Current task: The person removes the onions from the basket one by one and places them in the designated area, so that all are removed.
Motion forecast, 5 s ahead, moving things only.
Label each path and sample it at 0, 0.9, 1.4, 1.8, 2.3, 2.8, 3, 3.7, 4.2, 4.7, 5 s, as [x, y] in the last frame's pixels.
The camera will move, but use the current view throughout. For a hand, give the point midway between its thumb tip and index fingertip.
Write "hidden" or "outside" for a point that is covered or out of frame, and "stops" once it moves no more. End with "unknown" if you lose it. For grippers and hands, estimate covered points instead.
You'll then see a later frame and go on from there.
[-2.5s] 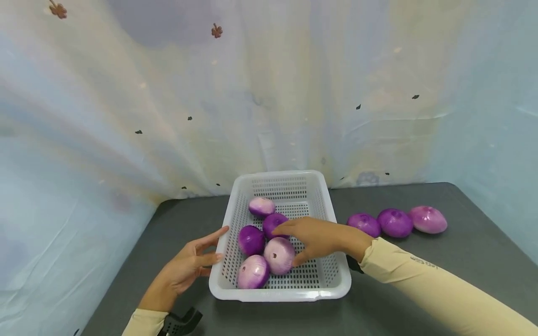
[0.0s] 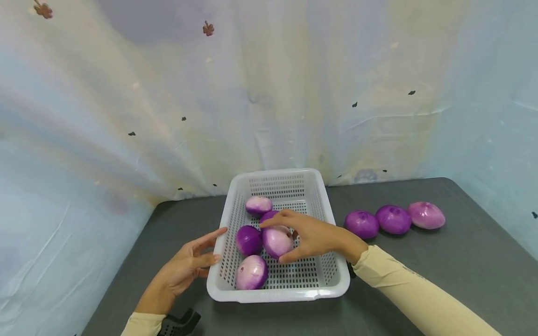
purple and white onion: [278, 241] [279, 241] [283, 239] [282, 239] [280, 239] [279, 239] [279, 238] [317, 223] [384, 226] [403, 227] [415, 221]
right hand: [267, 247] [275, 243] [275, 242] [274, 243] [272, 245] [272, 245] [273, 242] [311, 225] [376, 230] [397, 229] [408, 222]

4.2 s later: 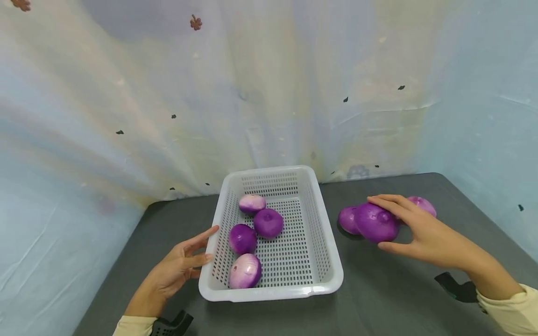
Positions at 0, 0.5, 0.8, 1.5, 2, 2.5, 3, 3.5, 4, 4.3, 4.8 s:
purple and white onion: [377, 222] [396, 222] [407, 216] [442, 202] [456, 200] [454, 202] [451, 207] stops
right hand: [369, 226] [389, 225] [400, 217] [438, 198] [454, 197] [453, 199] [454, 203] [455, 204] [456, 204] [454, 196] [382, 191]

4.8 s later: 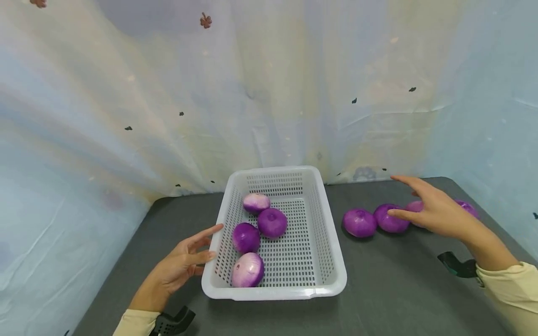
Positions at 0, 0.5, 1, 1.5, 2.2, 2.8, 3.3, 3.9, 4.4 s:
dark purple onion: [272, 223] [272, 223] [272, 223] [272, 223] [275, 231] [277, 236] [279, 244] stops
right hand: [388, 195] [320, 209] [284, 220] [271, 219] [273, 230] [276, 236] [277, 243] stops

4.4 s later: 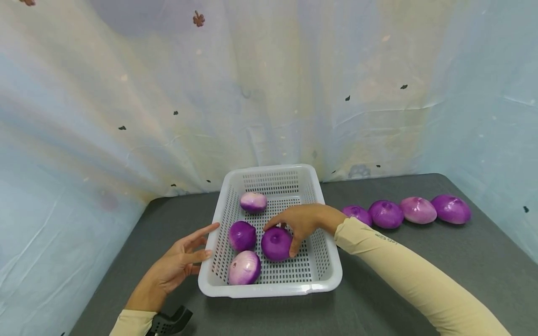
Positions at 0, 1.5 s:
dark purple onion: [277, 244] [267, 216]
right hand: [273, 243] [265, 216]

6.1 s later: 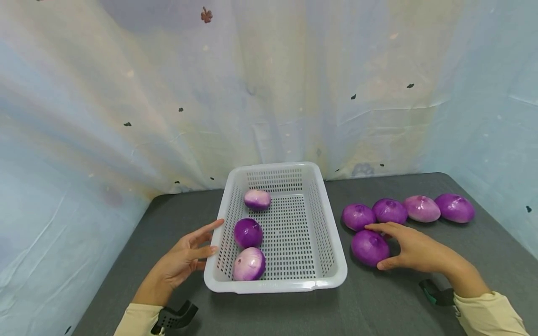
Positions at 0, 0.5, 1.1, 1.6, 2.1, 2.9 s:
right hand: [368, 247] [368, 246] [369, 246] [371, 243] [345, 215] [267, 193]

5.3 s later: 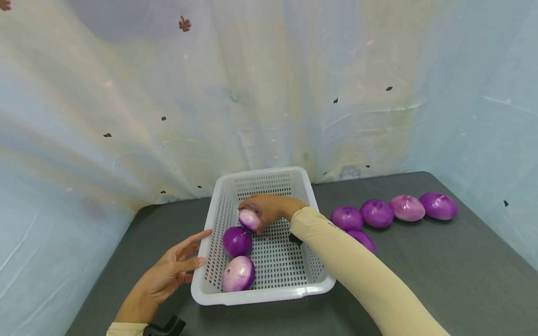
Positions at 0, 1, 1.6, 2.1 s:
purple and white onion: [250, 219] [246, 203] stops
right hand: [245, 222] [237, 204] [237, 206] [242, 204]

